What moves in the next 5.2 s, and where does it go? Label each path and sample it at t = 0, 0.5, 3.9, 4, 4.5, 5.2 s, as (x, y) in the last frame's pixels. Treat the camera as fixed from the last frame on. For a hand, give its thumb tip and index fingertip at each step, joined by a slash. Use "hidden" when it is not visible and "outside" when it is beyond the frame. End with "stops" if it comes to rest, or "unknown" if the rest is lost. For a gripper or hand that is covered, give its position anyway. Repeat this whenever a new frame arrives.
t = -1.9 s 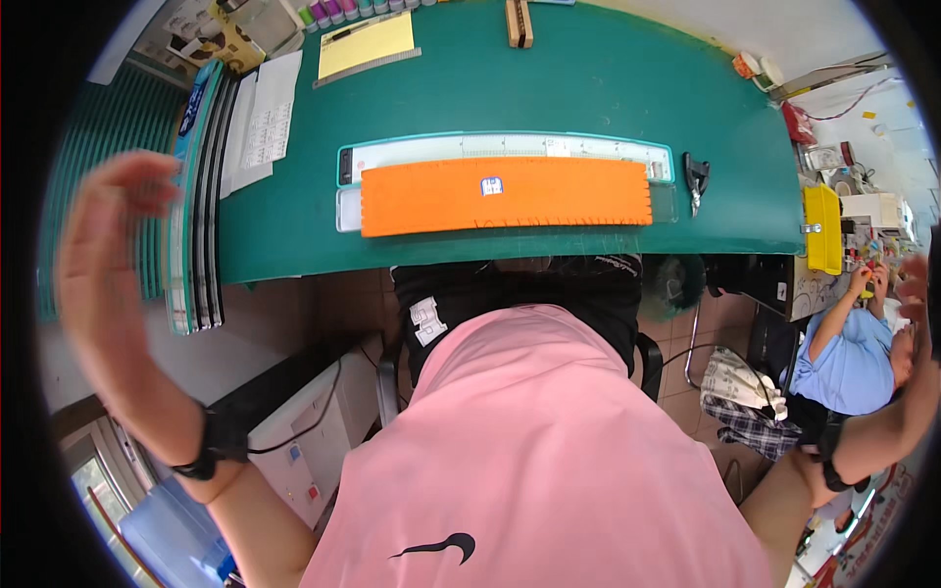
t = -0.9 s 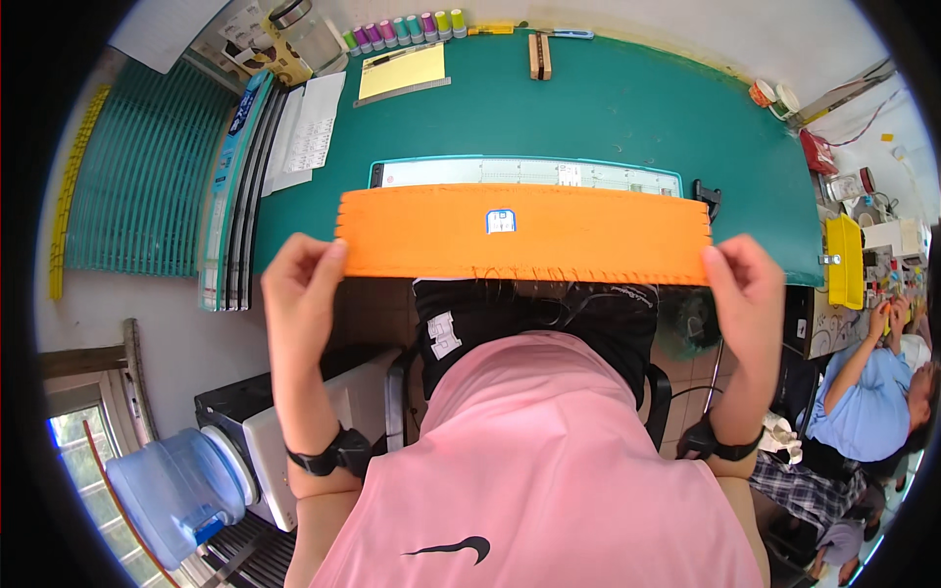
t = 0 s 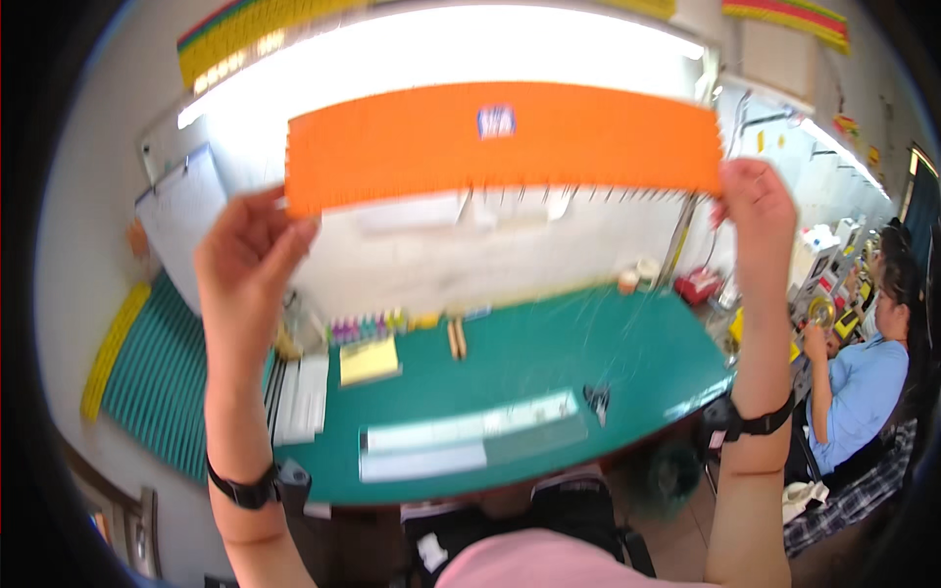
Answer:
orange foam board: (507, 137) outside hidden hidden hidden outside
stack of yellow foam boards: (112, 347) (112, 347) (105, 358) (107, 348) (100, 324) (118, 240)
left hand: (293, 220)/(286, 195) outside (92, 427)/(72, 398) (95, 422)/(77, 394) (76, 403)/(62, 381) unknown
right hand: (720, 161)/(719, 165) outside (102, 455)/(106, 442) (102, 458)/(107, 446) outside/(262, 527) outside/(336, 575)

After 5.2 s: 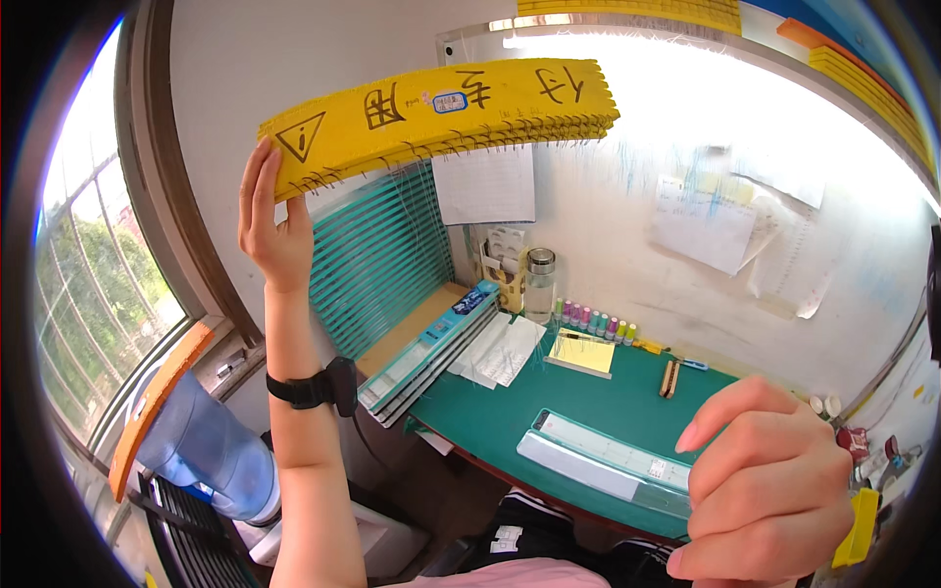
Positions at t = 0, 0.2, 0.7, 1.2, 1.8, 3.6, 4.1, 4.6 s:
stack of yellow foam boards: (438, 115) (446, 117) (499, 122) outside outside outside outside hidden
left hand: (289, 178)/(278, 148) (296, 177)/(287, 146) (317, 173)/(308, 141) (398, 50)/(398, 12) outside unknown
right hand: outside/(664, 572) outside/(697, 546) (773, 211)/(758, 208) (815, 33)/(775, 8) outside unknown

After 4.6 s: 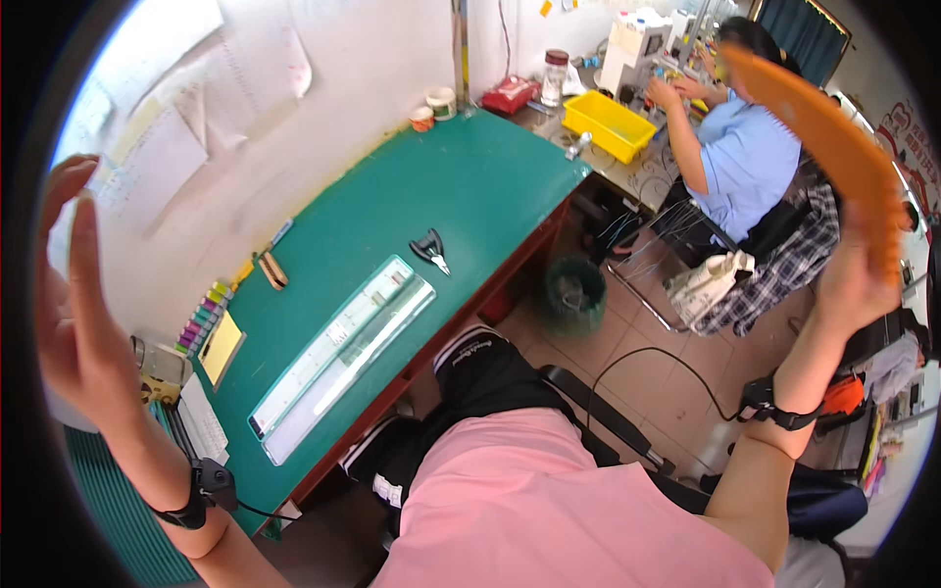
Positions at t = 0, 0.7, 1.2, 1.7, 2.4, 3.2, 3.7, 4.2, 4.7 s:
orange foam board: (841, 144) (549, 224) (542, 234) (537, 224) (545, 204) (523, 216) stops
black-handled pliers: (429, 250) (429, 250) (429, 250) (429, 250) (429, 250) (447, 254) (429, 247) (259, 410) (274, 402)
metal clamp: (579, 146) (579, 146) (590, 158) (590, 167) (611, 165) hidden hidden hidden hidden
left hand: (79, 214)/(89, 175) (503, 316)/(501, 267) (497, 303)/(491, 262) (491, 295)/(485, 255) (508, 280)/(499, 241) (280, 497)/(272, 491) (271, 459)/(274, 459) (272, 449)/(275, 453) (285, 444)/(269, 423)
right hand: (853, 200)/(861, 178) (516, 288)/(507, 264) (606, 145)/(611, 161) (599, 147)/(596, 161) (610, 147)/(624, 161) (457, 257)/(446, 241) (431, 226)/(414, 212) (270, 422)/(249, 415) (276, 404)/(272, 401)

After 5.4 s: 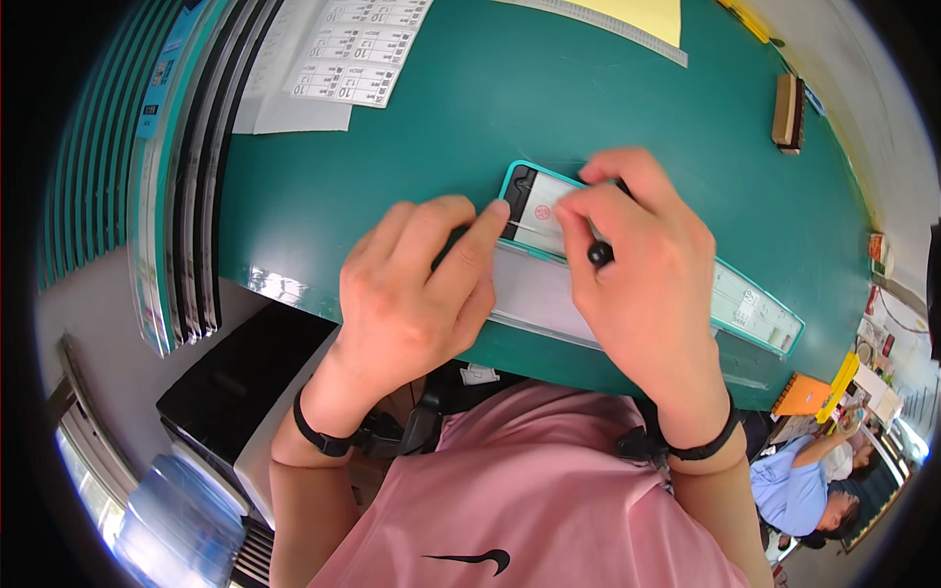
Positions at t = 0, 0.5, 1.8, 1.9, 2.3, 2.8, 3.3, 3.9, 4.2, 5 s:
black-handled pliers: (600, 250) (834, 365) (825, 353) (825, 353) (824, 351) (824, 352) (824, 348) (825, 362) (815, 354) (802, 361)
green fishing hook with line: hidden hidden (687, 349) (687, 349) (684, 348) (680, 346) (707, 338) (739, 328) (755, 323) (739, 303)
red fishing hook with line: hidden hidden (723, 343) (723, 343) (724, 342) (717, 376) stops
left hand: (464, 262)/(504, 215) (355, 242)/(450, 168) (657, 361)/(686, 361) (656, 360)/(685, 362) (673, 359)/(708, 346) (663, 346)/(685, 343) (656, 346)/(684, 345) (733, 323)/(767, 331) (728, 314)/(770, 313) (706, 269)/(762, 245)
right hand: (577, 232)/(580, 226) (842, 365)/(855, 303) (847, 372)/(846, 328) (847, 370)/(846, 327) (845, 361)/(848, 326) (844, 360)/(848, 326) (848, 362)/(849, 325) (859, 382)/(844, 324) (830, 367)/(817, 327) (826, 386)/(813, 360)

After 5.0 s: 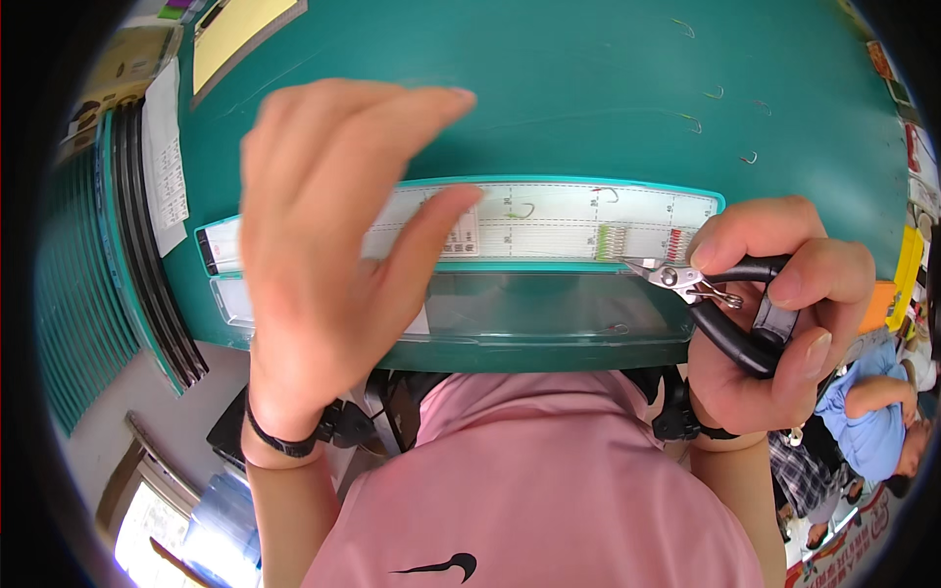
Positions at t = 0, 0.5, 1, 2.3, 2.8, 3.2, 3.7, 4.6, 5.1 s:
black-handled pliers: (723, 297) (724, 274) (694, 243) (704, 252) (686, 262) (682, 262) (682, 266) (676, 271) (825, 282)
green fishing hook with line: (523, 213) (537, 189) (697, 121) stops
left hand: (437, 191)/(458, 105) (479, 196)/(500, 117) (530, 290)/(575, 220) (524, 275)/(583, 218) (526, 288)/(556, 218) (523, 296)/(554, 221) unknown
right hand: (821, 348)/(786, 279) (828, 317)/(780, 244) (770, 257)/(730, 202) (778, 255)/(737, 213) (747, 285)/(721, 233) (733, 286)/(712, 238) (723, 311)/(719, 242) (705, 316)/(705, 253) (898, 349)/(877, 255)

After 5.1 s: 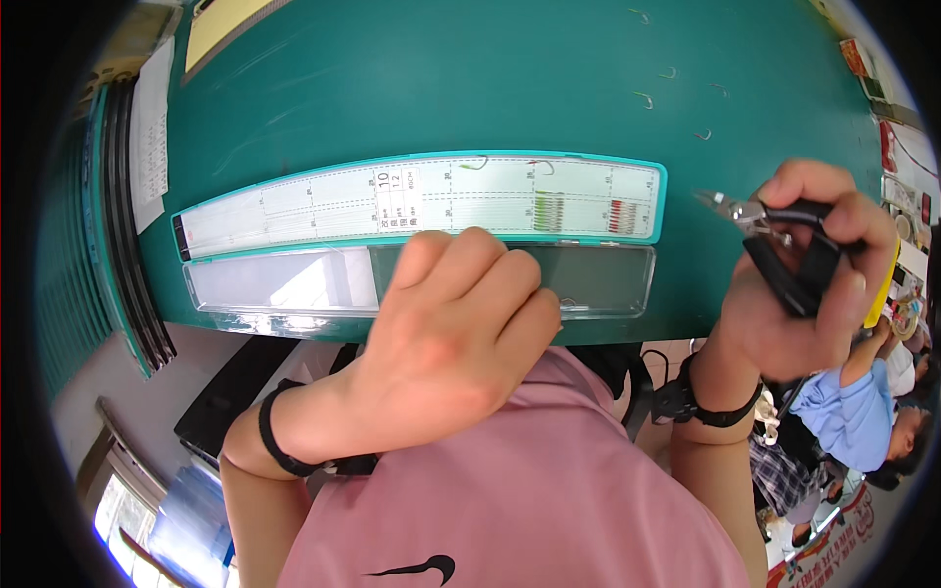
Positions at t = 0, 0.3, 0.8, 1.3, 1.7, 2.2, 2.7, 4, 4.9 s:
black-handled pliers: (779, 238) (779, 226) (770, 263) (743, 226) (743, 234) (762, 244) (709, 205) (711, 218) (858, 255)
long teal case with clear lid: (423, 231) (423, 231) (423, 231) (423, 231) (423, 231) (423, 231) (440, 248) (443, 243) (409, 230)
left hand: (516, 328)/(530, 303) (518, 319)/(541, 296) (530, 257)/(557, 214) (535, 201)/(584, 189) (540, 204)/(583, 193) (525, 240)/(590, 189) (539, 262)/(591, 196) (538, 252)/(596, 188) (666, 280)/(684, 213)
right hand: (867, 297)/(833, 209) (846, 258)/(817, 188) (862, 273)/(808, 196) (833, 257)/(788, 181) (823, 280)/(790, 205) (842, 263)/(803, 220) (751, 204)/(724, 181) (766, 225)/(732, 197) (903, 294)/(890, 239)

